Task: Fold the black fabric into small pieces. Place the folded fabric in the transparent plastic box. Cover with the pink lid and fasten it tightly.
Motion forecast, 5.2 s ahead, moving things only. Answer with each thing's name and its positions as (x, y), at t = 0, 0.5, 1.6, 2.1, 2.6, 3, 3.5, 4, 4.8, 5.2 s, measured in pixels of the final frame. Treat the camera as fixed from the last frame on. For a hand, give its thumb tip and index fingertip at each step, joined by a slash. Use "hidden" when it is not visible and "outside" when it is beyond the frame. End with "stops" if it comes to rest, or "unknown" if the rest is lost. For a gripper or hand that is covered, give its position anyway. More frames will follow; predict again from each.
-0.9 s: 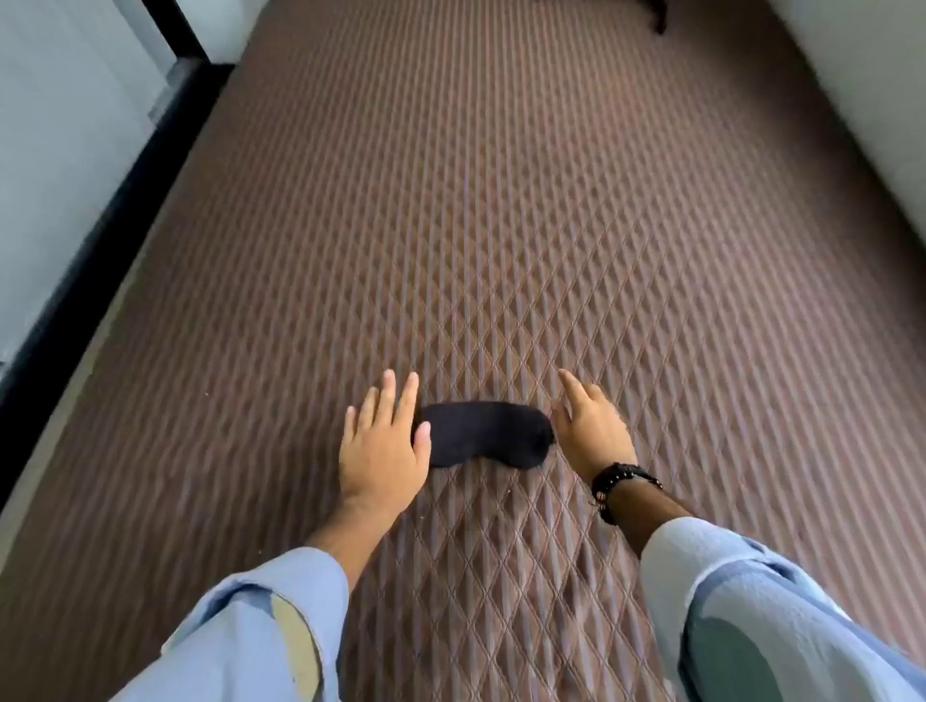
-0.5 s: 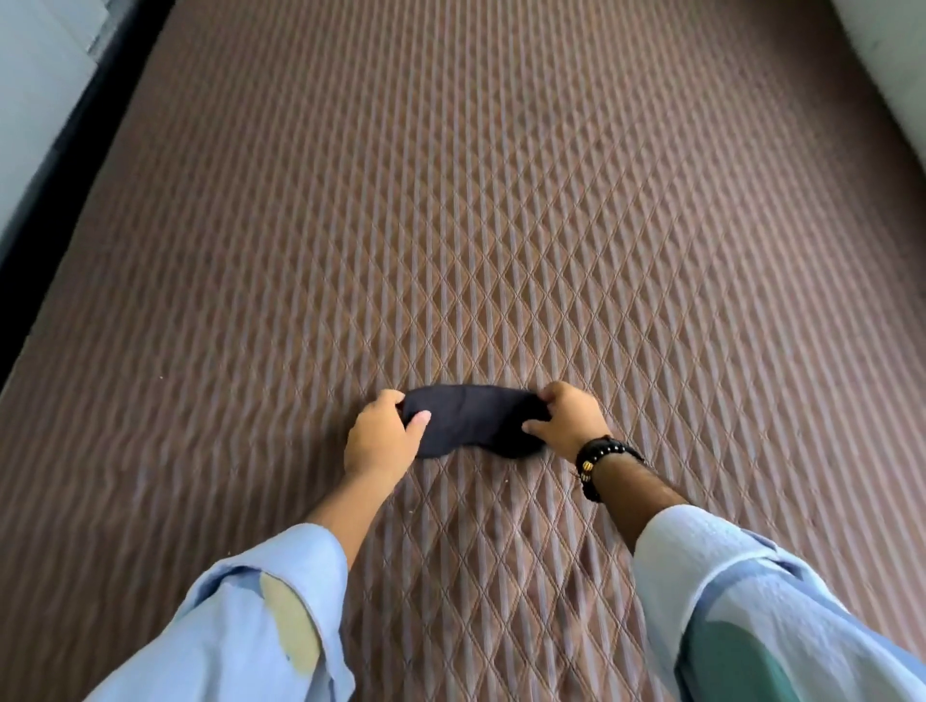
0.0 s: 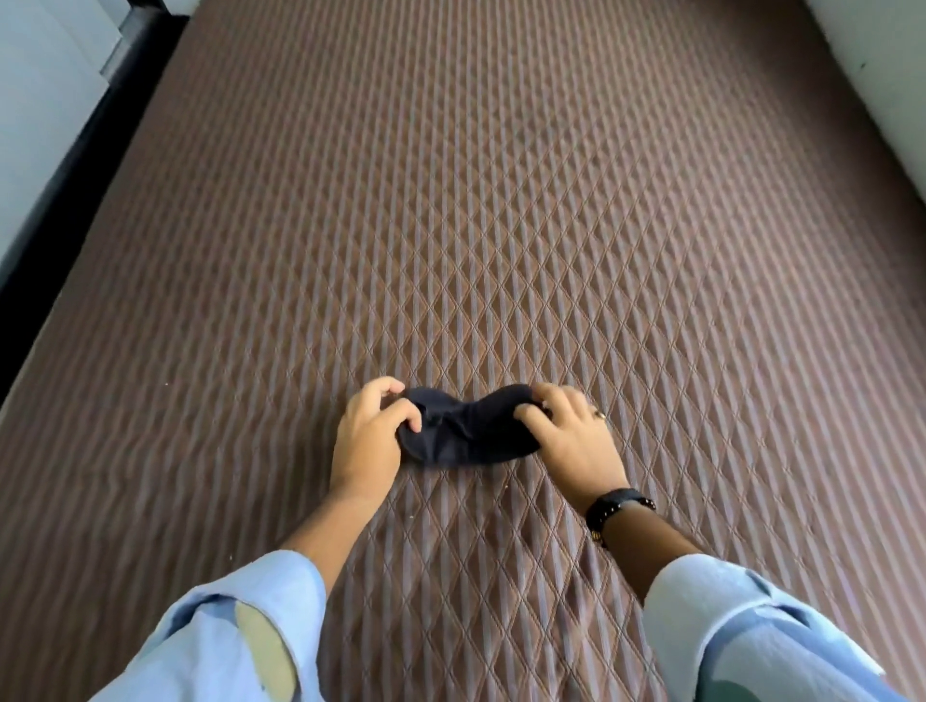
black fabric: (467, 428) (468, 438) (525, 437) (514, 445) (916, 605) hidden hidden hidden hidden hidden
left hand: (408, 430)/(415, 423) (411, 420)/(402, 424) (511, 436)/(513, 419) (491, 445)/(464, 423) (788, 519)/(816, 506) unknown
right hand: (544, 438)/(527, 407) (518, 470)/(498, 440) (553, 510)/(553, 492) (539, 450)/(538, 455) outside/(913, 576) unknown

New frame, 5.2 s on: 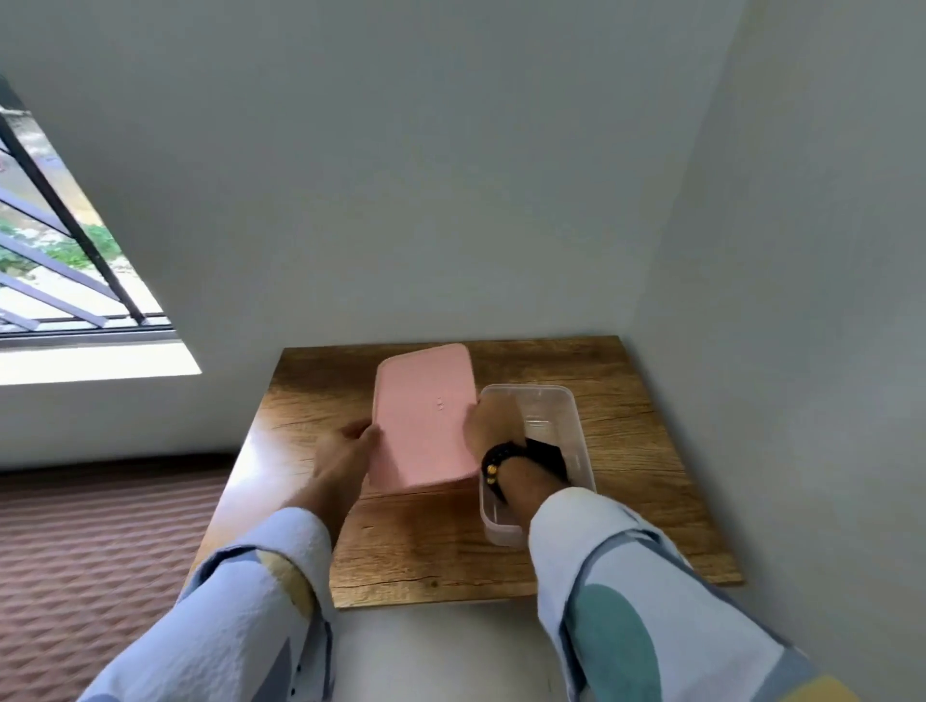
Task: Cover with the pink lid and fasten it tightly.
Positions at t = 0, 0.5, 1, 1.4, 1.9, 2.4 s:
pink lid: (424, 415) (534, 450) (530, 449) (528, 457) stops
left hand: (372, 429)/(376, 421) (487, 435)/(492, 439) (479, 434)/(484, 434) (472, 446)/(484, 447) (488, 444)/(475, 415) (480, 401)/(475, 397)
right hand: (480, 402)/(478, 408) (596, 445)/(595, 442) (590, 442)/(588, 443) (584, 447)/(583, 446) (578, 443)/(580, 439) (566, 409)/(570, 386)

